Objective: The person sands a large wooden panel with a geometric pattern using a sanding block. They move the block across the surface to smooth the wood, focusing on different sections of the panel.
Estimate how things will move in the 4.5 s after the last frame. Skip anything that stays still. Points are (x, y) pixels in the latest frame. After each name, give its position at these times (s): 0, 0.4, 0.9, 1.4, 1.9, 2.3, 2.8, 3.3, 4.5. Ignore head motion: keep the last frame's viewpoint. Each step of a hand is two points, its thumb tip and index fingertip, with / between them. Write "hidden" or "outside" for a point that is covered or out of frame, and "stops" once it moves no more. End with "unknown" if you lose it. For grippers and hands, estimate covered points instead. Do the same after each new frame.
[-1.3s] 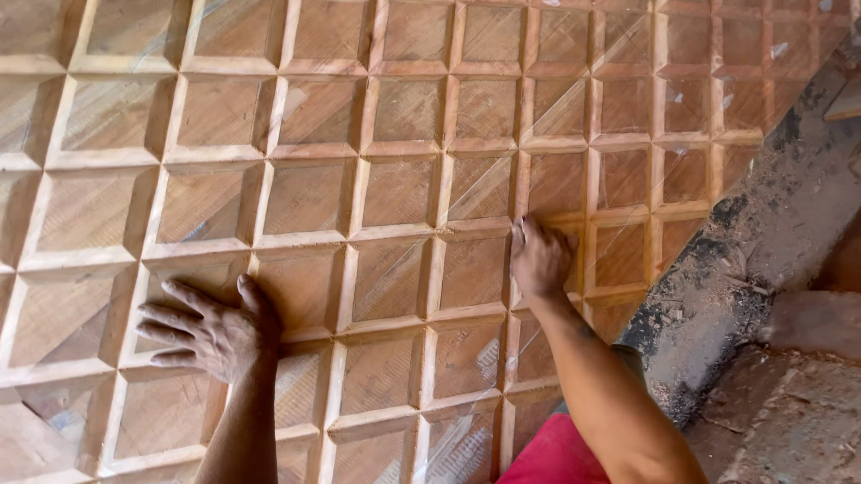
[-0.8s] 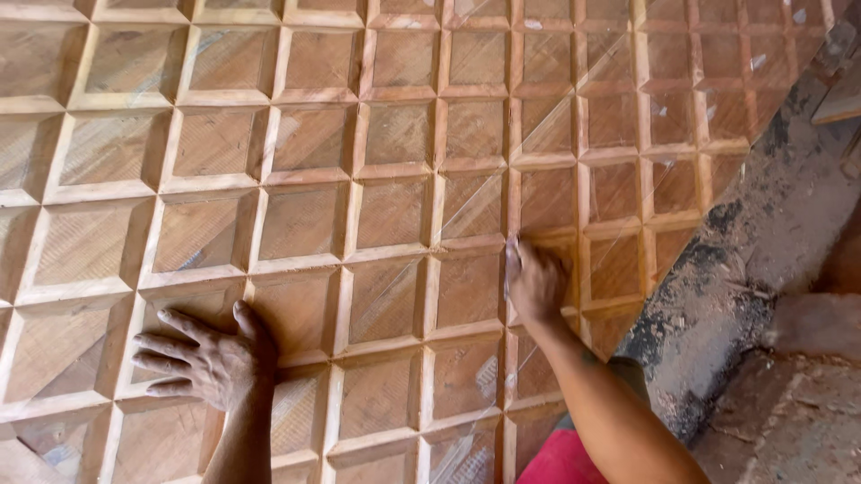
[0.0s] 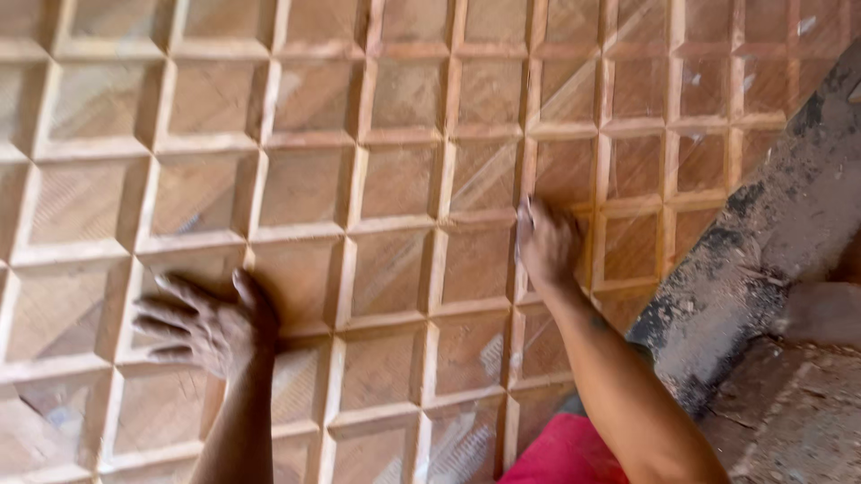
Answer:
small folded piece of sandpaper: (523, 215) (524, 214) (517, 251) (517, 295) (518, 274) (515, 296) (529, 223) (514, 208) (521, 292)
left hand: (238, 269)/(152, 276) (245, 271)/(158, 277) (236, 274)/(147, 282) (237, 276)/(151, 285) (240, 282)/(155, 290) (238, 282)/(153, 290) (242, 282)/(154, 293) (233, 281)/(145, 297) (260, 276)/(171, 288)
right hand: (523, 214)/(524, 213) (525, 219)/(527, 213) (516, 250)/(519, 247) (518, 287)/(523, 286) (521, 263)/(522, 264) (515, 281)/(519, 280) (526, 218)/(524, 223) (516, 208)/(522, 207) (462, 372)/(508, 296)

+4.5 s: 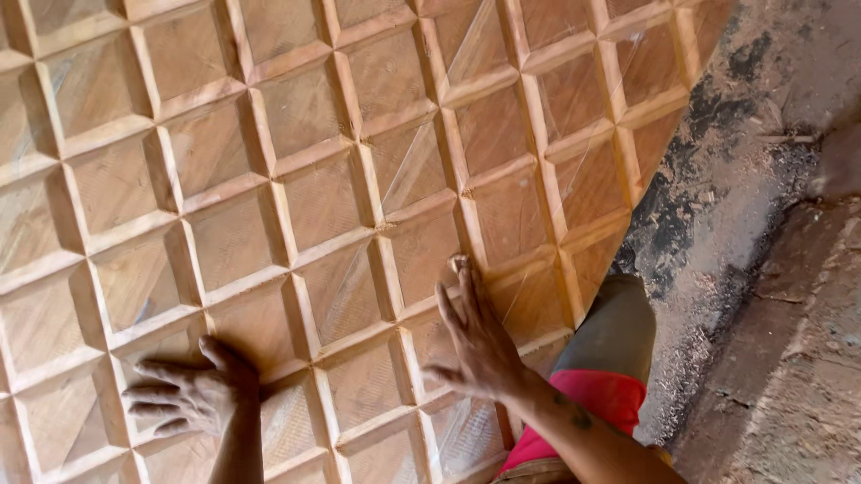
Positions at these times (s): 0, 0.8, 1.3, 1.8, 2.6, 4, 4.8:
small folded piece of sandpaper: (457, 263) (446, 206) (436, 189) (461, 254) (456, 237) (457, 255) (453, 268)
left hand: (202, 326)/(130, 362) (200, 331)/(131, 365) (196, 333)/(125, 368) (201, 327)/(127, 360) (194, 320)/(118, 349) (198, 342)/(125, 381) (194, 347)/(118, 384)
right hand: (415, 363)/(441, 273) (403, 326)/(425, 227) (402, 319)/(425, 213) (420, 353)/(430, 243) (413, 359)/(429, 255) (417, 373)/(432, 262) (406, 354)/(419, 247)

